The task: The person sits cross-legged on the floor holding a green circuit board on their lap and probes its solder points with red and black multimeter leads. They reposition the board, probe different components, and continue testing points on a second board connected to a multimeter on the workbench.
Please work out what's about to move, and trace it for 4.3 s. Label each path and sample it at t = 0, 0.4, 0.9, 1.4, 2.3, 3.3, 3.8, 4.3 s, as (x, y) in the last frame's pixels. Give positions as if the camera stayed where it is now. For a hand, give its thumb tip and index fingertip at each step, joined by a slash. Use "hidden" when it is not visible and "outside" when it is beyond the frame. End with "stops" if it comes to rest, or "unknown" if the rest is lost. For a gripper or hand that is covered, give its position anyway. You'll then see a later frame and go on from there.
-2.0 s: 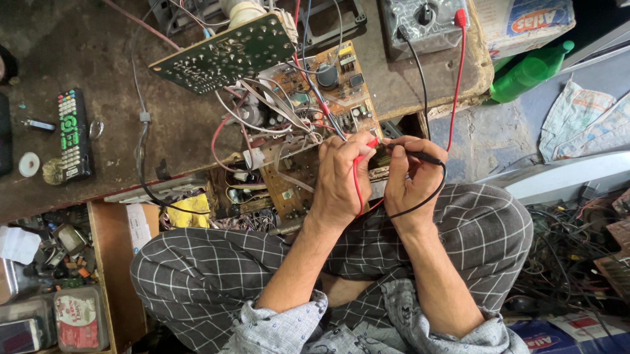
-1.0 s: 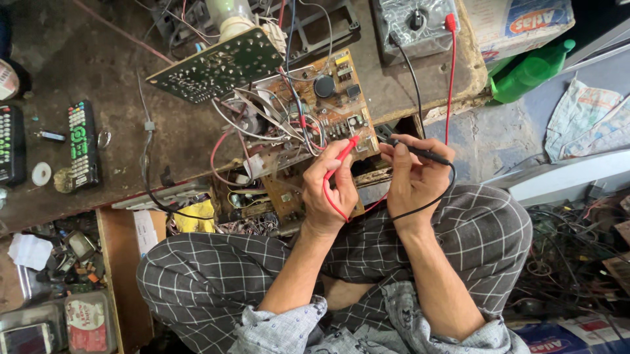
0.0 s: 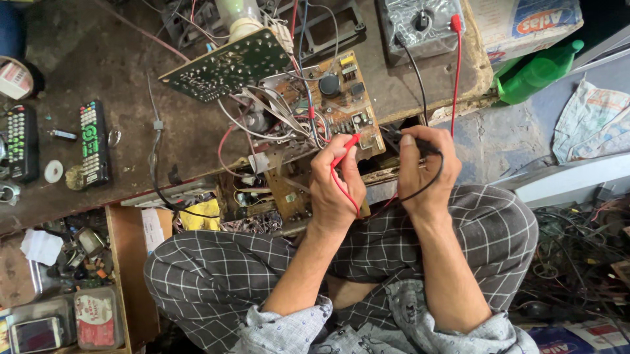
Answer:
black multimeter probe: (417, 143) (412, 146) (393, 146) (398, 144) (385, 151) (390, 151) (403, 149) (395, 153)
left hand: (354, 151)/(338, 147) (352, 152)/(335, 152) (347, 158)/(328, 158) stops
right hand: (402, 136)/(404, 131) (398, 139)/(399, 132) (385, 143)/(386, 135) (389, 141)/(389, 133) (376, 147)/(377, 139) (388, 142)/(387, 139) (392, 141)/(392, 136) (385, 146)/(386, 139)

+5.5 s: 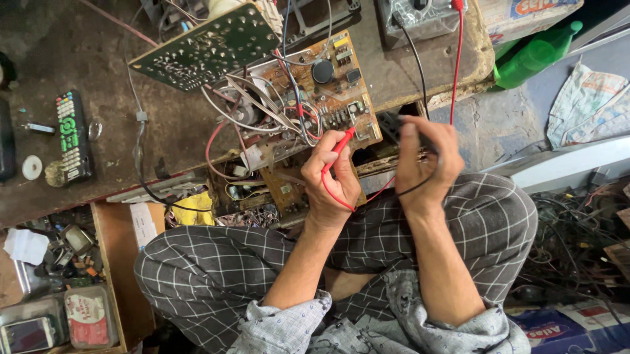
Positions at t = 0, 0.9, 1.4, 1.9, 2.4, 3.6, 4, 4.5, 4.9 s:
red multimeter probe: (342, 144) (346, 142) (345, 142) (345, 143) (344, 143) (354, 139) (352, 140) (352, 141) (358, 138)
black multimeter probe: (418, 135) (410, 133) (417, 137) (408, 132) (396, 132) (400, 145) (399, 147) (405, 146) (425, 135)
left hand: (346, 150)/(328, 152) (349, 148)/(331, 150) (349, 149)/(332, 150) (349, 149)/(331, 150) (349, 148)/(332, 150) (357, 145)/(342, 147) (357, 145)/(341, 148) (357, 144)/(342, 148) (362, 142)/(351, 144)
right hand: (405, 126)/(405, 122) (402, 123)/(399, 119) (405, 126)/(401, 124) (394, 133)/(391, 123) (387, 141)/(382, 129) (391, 139)/(394, 130) (388, 138)/(391, 130) (397, 137)/(401, 128) (422, 133)/(426, 124)

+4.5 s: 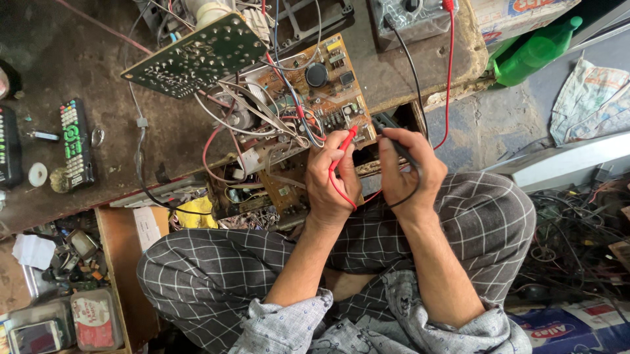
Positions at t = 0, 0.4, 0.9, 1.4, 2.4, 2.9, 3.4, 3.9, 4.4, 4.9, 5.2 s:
black multimeter probe: (399, 147) (420, 135) (413, 133) (413, 135) (413, 133) (411, 132) (410, 133) (412, 139) (404, 137) (405, 137) (425, 139)
left hand: (352, 146)/(336, 150) (356, 144)/(344, 146) (357, 141)/(347, 144) (358, 142)/(349, 146) (356, 143)/(347, 147) (356, 141)/(347, 145) (356, 142)/(347, 145) (356, 145)/(342, 148) stops
right hand: (391, 138)/(395, 129) (416, 134)/(420, 125) (404, 131)/(412, 121) (403, 127)/(405, 124) (404, 127)/(405, 124) (400, 126)/(402, 123) (398, 125)/(400, 124) (403, 131)/(406, 127) (393, 131)/(397, 126) (394, 130)/(397, 127) (419, 132)/(418, 129)

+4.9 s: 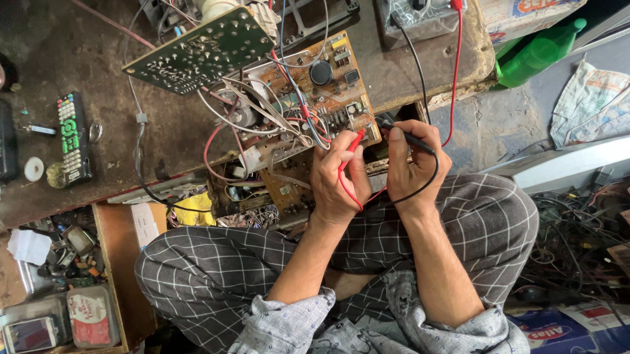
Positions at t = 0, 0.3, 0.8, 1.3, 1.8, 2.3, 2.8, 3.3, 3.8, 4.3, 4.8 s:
red multimeter probe: (354, 144) (351, 144) (354, 147) (352, 146) (352, 145) (355, 146) (341, 143) (327, 156) (337, 166) stops
black multimeter probe: (409, 138) (430, 140) (424, 149) (431, 143) (428, 149) (422, 152) (404, 185) (396, 175) stops
left hand: (360, 147)/(346, 149) (356, 147)/(342, 150) (357, 150)/(343, 151) (356, 149)/(341, 154) (358, 145)/(344, 144) (361, 143)/(352, 142) (350, 144)/(331, 134) (333, 160)/(309, 156) (342, 171)/(322, 175) (347, 170)/(330, 172) (343, 170)/(325, 170)
right hand: (398, 131)/(402, 127) (424, 133)/(423, 130) (416, 140)/(415, 139) (427, 137)/(424, 135) (418, 139)/(414, 139) (413, 144)/(412, 141) (394, 177)/(407, 178) (385, 165)/(395, 162) (384, 172)/(392, 175) stops

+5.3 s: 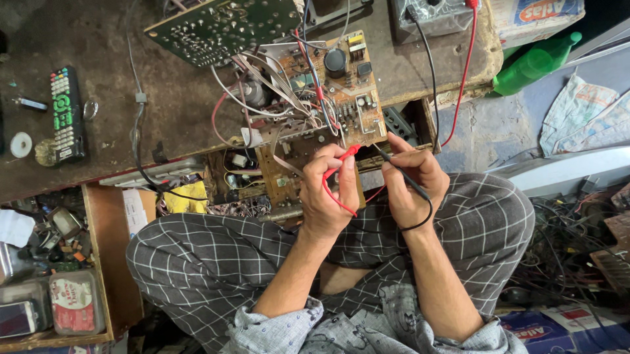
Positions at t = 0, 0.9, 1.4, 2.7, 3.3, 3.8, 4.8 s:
black multimeter probe: (399, 170) (397, 170) (394, 170) (396, 169) (402, 167) (404, 159) (407, 154)
right hand: (389, 163)/(395, 163) (386, 165)/(392, 163) (383, 164)/(390, 163) (386, 163)/(391, 161) (391, 161)/(397, 158) (389, 156)/(394, 147) (389, 153)/(402, 146)

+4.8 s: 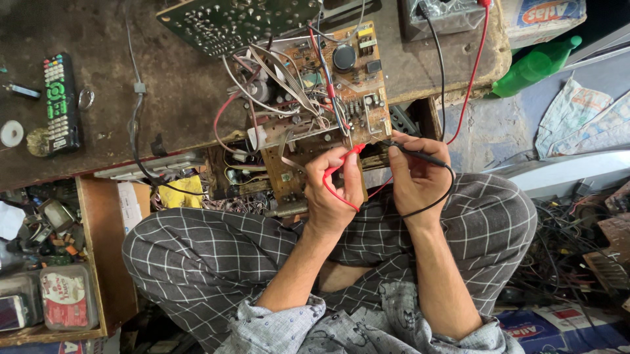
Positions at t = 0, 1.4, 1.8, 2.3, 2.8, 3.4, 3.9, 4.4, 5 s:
red multimeter probe: (350, 155) (350, 163) (318, 169) (307, 175) (313, 172) (315, 171) (310, 184) (316, 179) (315, 179)
black multimeter probe: (413, 152) (406, 159) (410, 159) (388, 185) (379, 184) (371, 179) (372, 191) (369, 188) (367, 183)
left hand: (354, 158)/(336, 156) (351, 168)/(328, 168) (316, 188)/(300, 181) (315, 174)/(302, 173) (320, 175)/(304, 172) (324, 175)/(311, 172) (317, 184)/(302, 179) (321, 183)/(308, 179) (321, 181)/(308, 179)
right hand: (395, 151)/(409, 145) (395, 157)/(409, 153) (401, 158)/(413, 152) (382, 184)/(388, 176) (373, 181)/(380, 177) (368, 180)/(375, 174) (365, 184)/(376, 185) (364, 181)/(368, 177) (363, 176)/(365, 171)

